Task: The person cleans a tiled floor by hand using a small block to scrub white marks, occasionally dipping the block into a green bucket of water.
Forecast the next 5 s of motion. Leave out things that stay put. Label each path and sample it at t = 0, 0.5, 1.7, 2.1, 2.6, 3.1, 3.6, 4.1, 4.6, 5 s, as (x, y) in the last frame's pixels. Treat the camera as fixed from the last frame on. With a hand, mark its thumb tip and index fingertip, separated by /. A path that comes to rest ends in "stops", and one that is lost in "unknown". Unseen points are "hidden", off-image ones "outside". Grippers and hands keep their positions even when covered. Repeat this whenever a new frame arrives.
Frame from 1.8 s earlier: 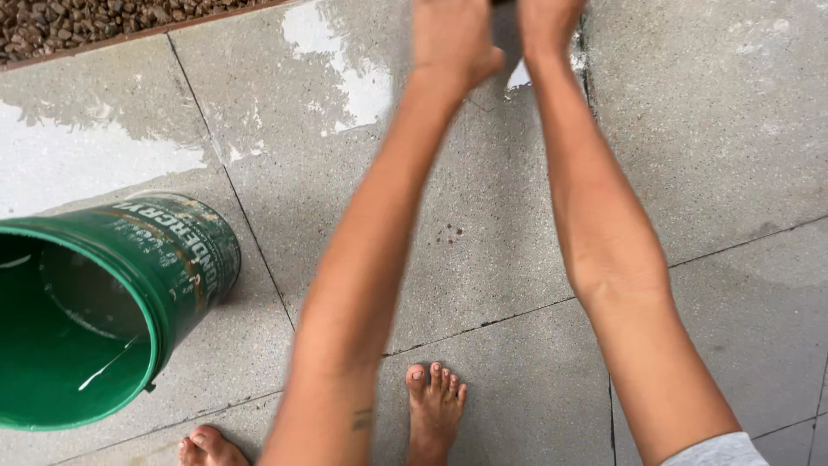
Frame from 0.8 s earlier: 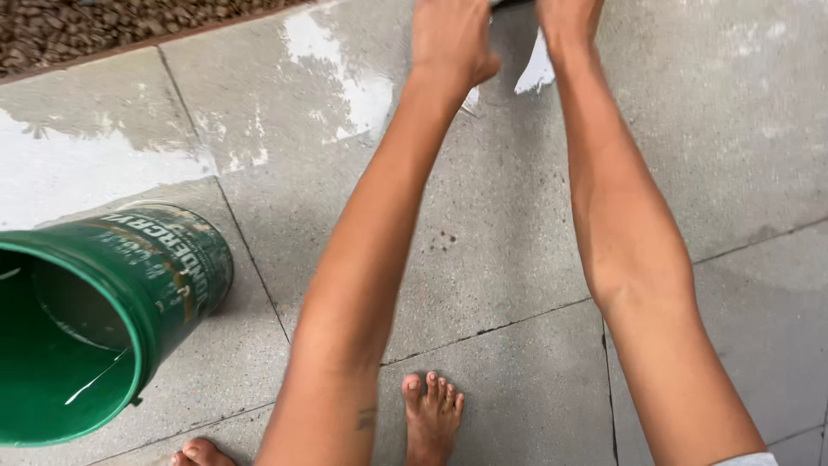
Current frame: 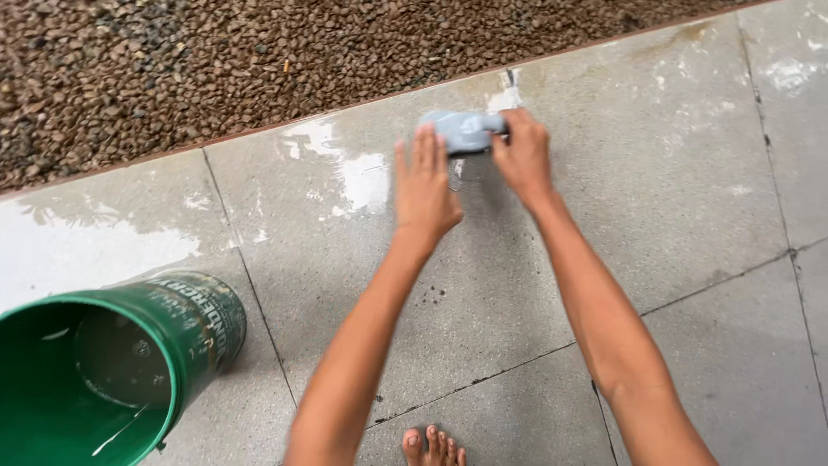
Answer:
gray-blue scrub brush block: (459, 132) (410, 134) (400, 156) (381, 214) (488, 198) (308, 201) (494, 111) (427, 98) (462, 115) (344, 230)
left hand: (457, 204)/(441, 146) (411, 203)/(392, 154) (392, 232)/(383, 178) (385, 288)/(361, 237) (480, 275)/(465, 220) (330, 270)/(302, 229) (494, 182)/(479, 119) (421, 172)/(416, 120) (439, 183)/(439, 129) (355, 277)/(327, 250)
right hand: (493, 142)/(495, 128) (443, 141)/(442, 125) (438, 166)/(436, 147) (418, 220)/(411, 200) (517, 209)/(521, 193) (345, 194)/(334, 172) (523, 108)/(523, 99) (465, 91)/(446, 71) (497, 115)/(496, 89) (386, 233)/(376, 210)

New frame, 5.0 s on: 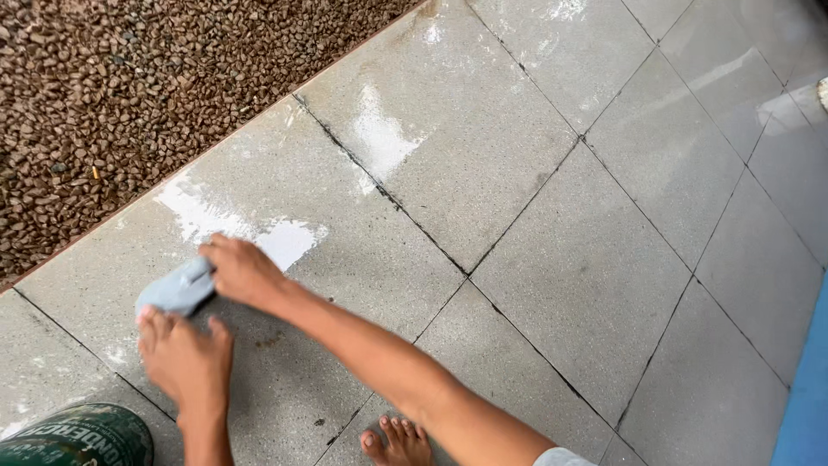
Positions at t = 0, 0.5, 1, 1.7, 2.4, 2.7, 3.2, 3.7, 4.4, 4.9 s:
gray-blue scrub brush block: (177, 290) (304, 263) (340, 298) (331, 299) (240, 289) (347, 213) (224, 316) (303, 309) (284, 295) (227, 331)
left hand: (221, 327)/(179, 317) (333, 330)/(300, 300) (353, 348)/(333, 325) (362, 360)/(336, 339) (290, 343)/(239, 318) (354, 288)/(329, 240) (265, 361)/(230, 348) (324, 356)/(294, 337) (307, 347)/(272, 324) (283, 377)/(230, 364)
right hand: (215, 272)/(194, 256) (337, 266)/(323, 248) (375, 303)/(366, 287) (373, 292)/(354, 277) (285, 276)/(263, 266) (376, 221)/(372, 207) (269, 299)/(249, 285) (339, 309)/(329, 292) (321, 298)/(312, 285) (275, 324)/(257, 310)

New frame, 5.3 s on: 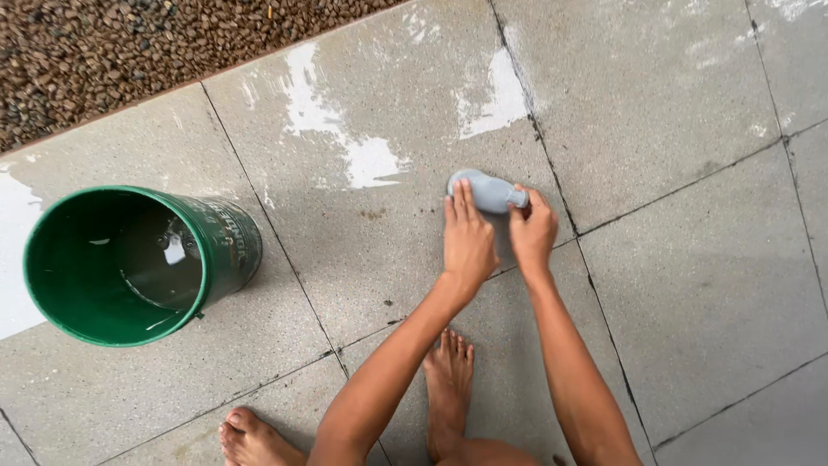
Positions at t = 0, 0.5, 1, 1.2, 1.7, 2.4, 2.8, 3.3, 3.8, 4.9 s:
gray-blue scrub brush block: (486, 192) (314, 209) (515, 139) (459, 145) (322, 191) (400, 144) (333, 189) (367, 190) (341, 194) (338, 170)
left hand: (486, 251)/(468, 212) (337, 254)/(315, 237) (519, 208)/(504, 166) (451, 204)/(449, 181) (339, 236)/(319, 215) (388, 197)/(391, 163) (339, 239)/(328, 212) (370, 238)/(363, 209) (355, 240)/(340, 215) (346, 222)/(334, 194)
right hand: (510, 214)/(515, 196) (350, 209)/(337, 188) (545, 146)/(541, 127) (493, 152)/(484, 131) (362, 186)/(345, 169) (433, 150)/(432, 132) (371, 196)/(365, 175) (403, 198)/(400, 182) (377, 200)/(371, 181) (371, 179)/(368, 160)

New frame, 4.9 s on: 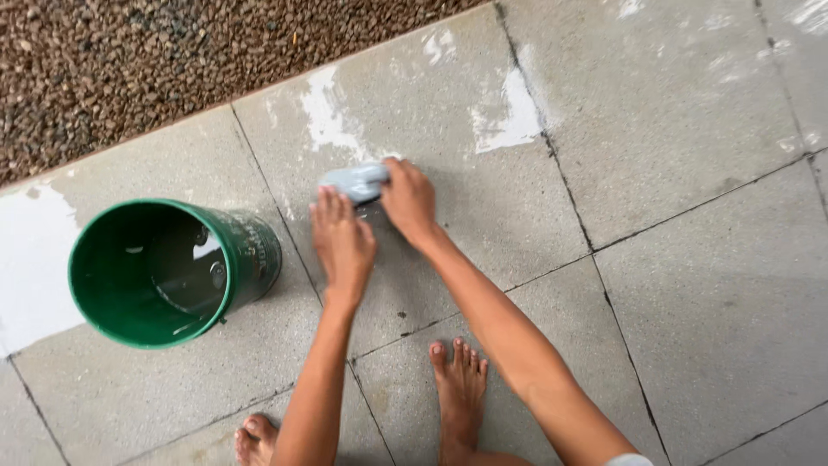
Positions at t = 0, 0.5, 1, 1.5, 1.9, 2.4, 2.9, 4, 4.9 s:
gray-blue scrub brush block: (354, 183) (442, 172) (344, 169) (451, 135) (419, 154) (436, 164) (397, 160) (389, 158) (346, 173)
left hand: (360, 233)/(349, 205) (443, 230)/(432, 194) (355, 228)/(340, 196) (456, 201)/(437, 156) (424, 211)/(410, 185) (437, 221)/(424, 186) (397, 214)/(380, 173) (388, 191)/(379, 168) (349, 199)/(343, 179)
right hand: (386, 191)/(383, 173) (470, 186)/(469, 165) (373, 169)/(369, 149) (479, 145)/(477, 121) (446, 161)/(442, 136) (466, 180)/(464, 153) (426, 170)/(428, 150) (395, 173)/(386, 169) (345, 175)/(345, 168)

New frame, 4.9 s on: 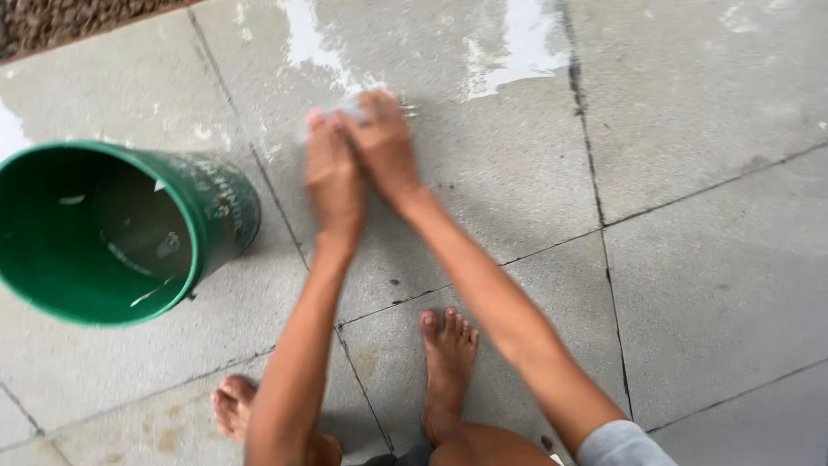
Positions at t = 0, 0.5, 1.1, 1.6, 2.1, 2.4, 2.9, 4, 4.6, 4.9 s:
gray-blue scrub brush block: (343, 120) (441, 111) (451, 104) (307, 109) (469, 73) (383, 81) (430, 80) (476, 84) (319, 187) (491, 157)
left hand: (346, 154)/(340, 128) (434, 135)/(439, 105) (450, 140)/(444, 109) (317, 147)/(308, 116) (464, 103)/(464, 57) (378, 118)/(378, 78) (415, 112)/(416, 67) (462, 109)/(464, 72) (335, 210)/(322, 187) (482, 179)/(480, 152)
right hand: (342, 124)/(342, 115) (446, 107)/(447, 109) (455, 120)/(450, 106) (312, 119)/(307, 111) (476, 76)/(484, 73) (387, 88)/(388, 82) (432, 87)/(427, 82) (472, 89)/(476, 85) (328, 192)/(323, 185) (487, 166)/(485, 160)

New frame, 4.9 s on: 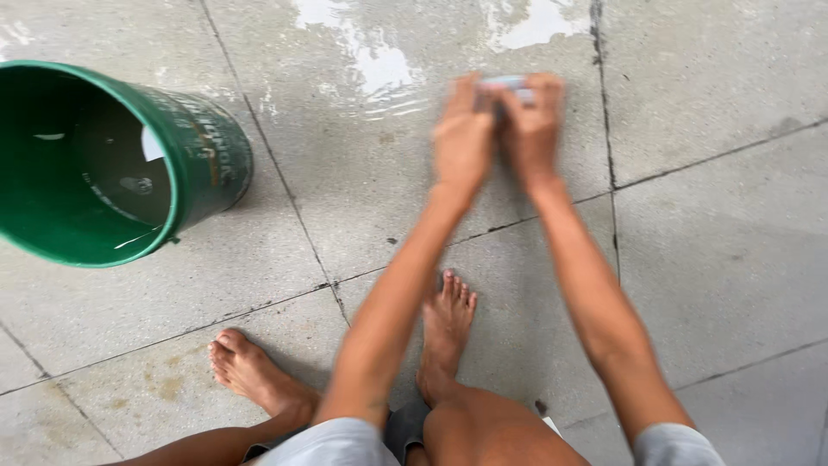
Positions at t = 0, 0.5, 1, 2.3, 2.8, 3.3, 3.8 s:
gray-blue scrub brush block: (499, 91) (327, 119) (470, 109) (455, 103) (391, 118) (443, 107) (346, 129)
left hand: (489, 117)/(488, 86) (336, 139)/(326, 112) (459, 132)/(458, 100) (447, 139)/(453, 113) (400, 162)/(392, 129) (441, 146)/(444, 115) (363, 163)/(352, 132)
right hand: (494, 100)/(493, 93) (336, 121)/(344, 115) (463, 114)/(459, 111) (458, 116)/(453, 117) (397, 131)/(391, 127) (444, 114)/(443, 121) (356, 135)/(352, 136)

